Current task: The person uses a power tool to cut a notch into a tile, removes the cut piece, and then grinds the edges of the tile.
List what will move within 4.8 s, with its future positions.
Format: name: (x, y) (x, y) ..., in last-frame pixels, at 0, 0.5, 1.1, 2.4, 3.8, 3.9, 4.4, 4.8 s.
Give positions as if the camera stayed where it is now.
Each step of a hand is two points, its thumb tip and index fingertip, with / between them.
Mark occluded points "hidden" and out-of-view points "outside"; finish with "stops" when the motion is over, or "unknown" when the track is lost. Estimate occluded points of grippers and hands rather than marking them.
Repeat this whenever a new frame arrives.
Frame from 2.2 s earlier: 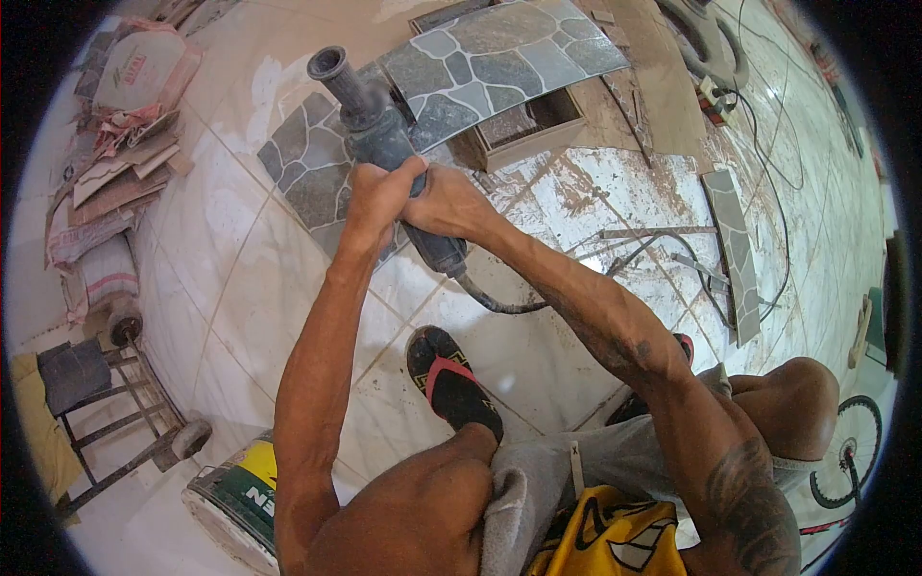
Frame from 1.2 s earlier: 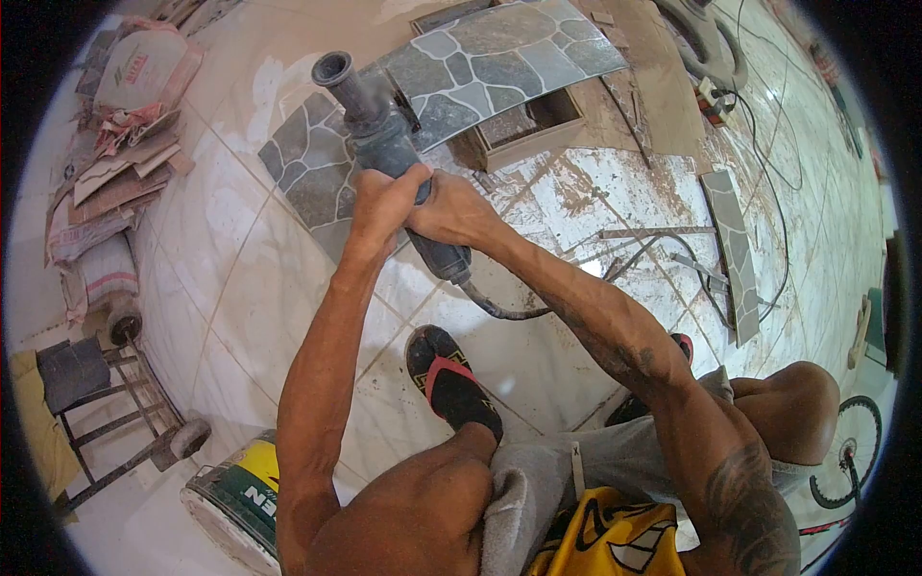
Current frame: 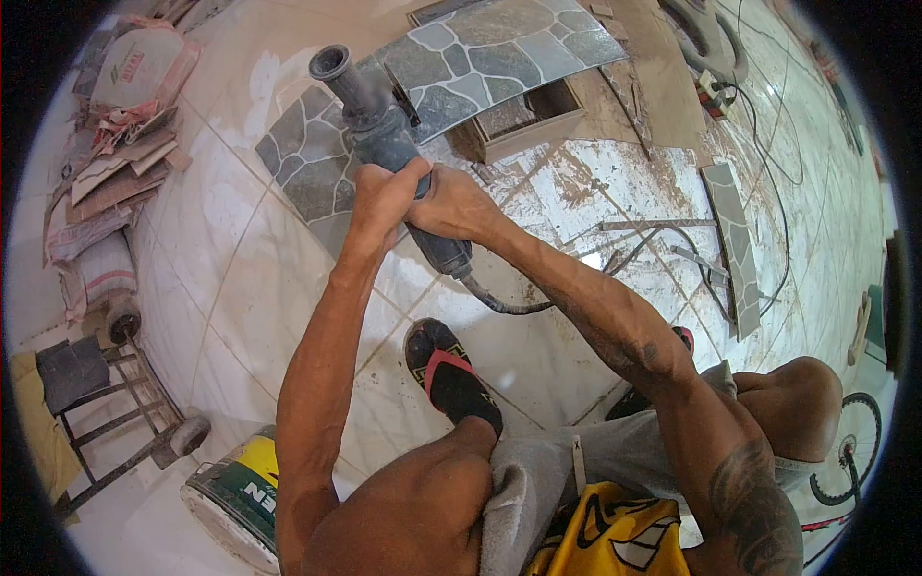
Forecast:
dark blue angle grinder: (396, 160) (395, 159) (397, 157) (381, 148) (585, 79) stops
left hand: (423, 162)/(424, 176) (425, 163)/(424, 172) (423, 162)/(424, 176) (409, 141)/(405, 154) (373, 92)/(387, 103) (375, 92)/(390, 104) (374, 81)/(392, 98) (379, 91)/(401, 105)
right hand: (407, 199)/(427, 196) (406, 198)/(426, 195) (400, 198)/(425, 195) (383, 187)/(411, 169) (570, 98)/(580, 104) stops

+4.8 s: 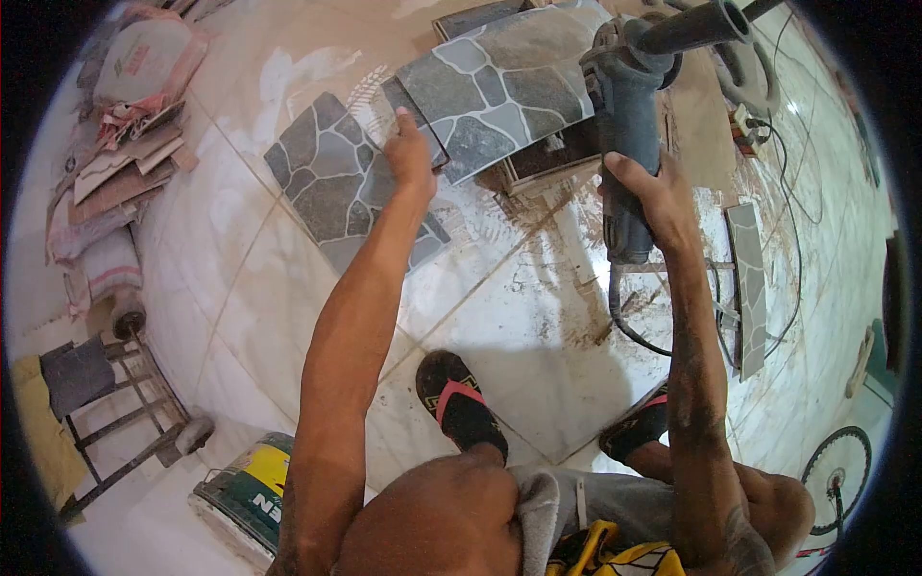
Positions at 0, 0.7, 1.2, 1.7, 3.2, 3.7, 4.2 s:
dark blue angle grinder: (630, 132) (657, 137) (821, 122) hidden hidden (878, 216) (879, 218)
grey stone-pattern tile: (507, 81) (507, 81) (545, 64) (649, 31) (679, 70) stops
narrow tile offcut strip: (412, 121) hidden hidden (540, 151) hidden hidden hidden
left hand: (399, 111)/(423, 125) (444, 147)/(441, 167) (460, 132)/(460, 132) outside (672, 44)/(650, 38) (674, 49)/(665, 28) (684, 54)/(665, 35)
right hand: (612, 159)/(621, 157) (651, 165)/(636, 165) unknown

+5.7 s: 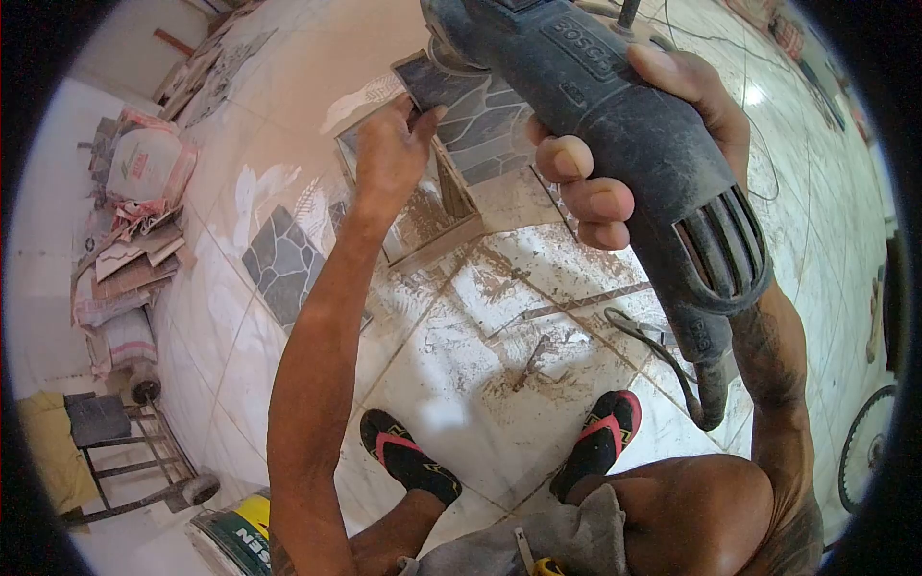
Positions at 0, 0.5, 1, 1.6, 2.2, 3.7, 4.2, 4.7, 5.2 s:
dark blue angle grinder: (617, 122) (636, 114) (624, 121) (623, 124) (634, 112) (710, 118) (770, 126) (703, 111) (641, 116)
grey stone-pattern tile: (483, 122) (486, 119) (485, 119) (484, 120) (487, 117) (500, 106) (493, 90) (498, 101) (484, 118)
left hand: (439, 112)/(430, 100) (440, 113)/(431, 109) (442, 114)/(433, 104) (443, 113)/(434, 102) (440, 115)/(433, 105) (431, 73)/(413, 56) (412, 42)/(401, 15) (422, 65)/(368, 38) (427, 81)/(370, 51)
right hand: (654, 35)/(533, 118) (657, 24)/(538, 109) (651, 26)/(532, 119) (657, 29)/(531, 122) (663, 23)/(535, 112) (732, 55)/(614, 98) (803, 89)/(704, 94) (729, 26)/(582, 53) (670, 29)/(533, 108)

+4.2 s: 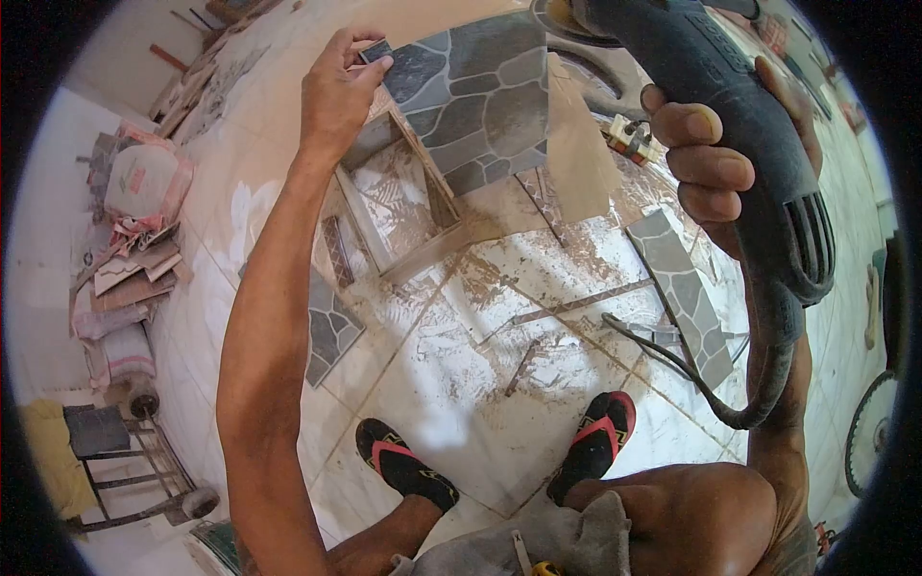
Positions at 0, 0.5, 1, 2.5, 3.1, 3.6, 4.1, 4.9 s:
dark blue angle grinder: (723, 104) (643, 95) (586, 108) (585, 106) (584, 105) (654, 87) (617, 91) (822, 195)
grey stone-pattern tile: (470, 101) (474, 112) (460, 128) (463, 127) (462, 127) (476, 113) (470, 118) (487, 94)
left hand: (392, 59)/(381, 34) (401, 81)/(351, 56) (406, 96)/(353, 69) (406, 98)/(352, 70) (407, 98)/(359, 65) (395, 90)/(391, 60) (399, 87)/(359, 56) (431, 69)/(426, 64)
right hand: (753, 61)/(656, 83) (663, 10)/(525, 57) (607, 23)/(489, 112) (607, 28)/(500, 107) (606, 30)/(500, 109) (677, 31)/(557, 86) (626, 26)/(502, 48) (864, 169)/(759, 121)

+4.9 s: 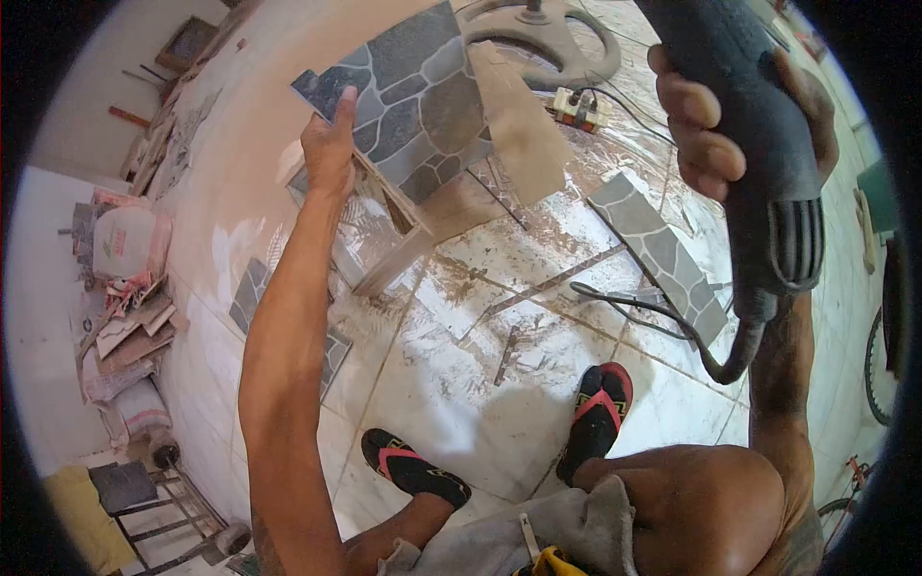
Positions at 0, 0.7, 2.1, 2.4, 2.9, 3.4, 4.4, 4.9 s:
dark blue angle grinder: (742, 104) (586, 111) (474, 105) (515, 100) (540, 150) (528, 134) (487, 106) (494, 105)
grey stone-pattern tile: (408, 101) (294, 169) (365, 197) (371, 197) (358, 178) (357, 163) (358, 178) (354, 179)
left hand: (348, 92)/(347, 86) (187, 91)/(201, 111) (300, 166)/(313, 176) (302, 164)/(313, 177) (329, 174)/(299, 173) (378, 273)/(355, 216) (341, 201)/(309, 216) (322, 199)/(315, 219)
right hand: (783, 53)/(650, 48) (603, 114)/(569, 142) (454, 147)/(495, 138) (474, 147)/(538, 149) (517, 206)/(561, 176) (519, 178)/(549, 162) (475, 132)/(499, 133) (482, 136)/(509, 145)

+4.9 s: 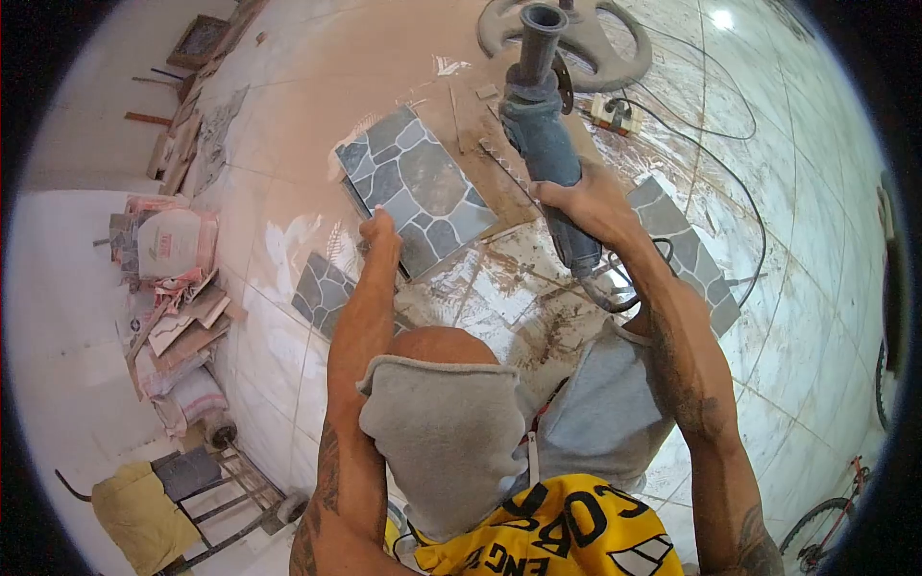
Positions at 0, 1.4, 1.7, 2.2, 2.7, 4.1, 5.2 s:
dark blue angle grinder: (549, 156) (550, 145) (542, 144) (542, 149) (560, 136) (499, 142) (385, 128)
left hand: (382, 203)/(375, 220) (414, 258)/(393, 247) (414, 264)/(398, 254) (406, 262)/(378, 247) (368, 165)/(354, 140) (449, 143)/(429, 102) (394, 115)/(394, 125)
right hand: (542, 191)/(560, 185) (547, 187)/(565, 152) (536, 182)/(550, 158) (541, 182)/(544, 162) (553, 170)/(555, 143) (504, 181)/(516, 155) (395, 168)/(423, 149)

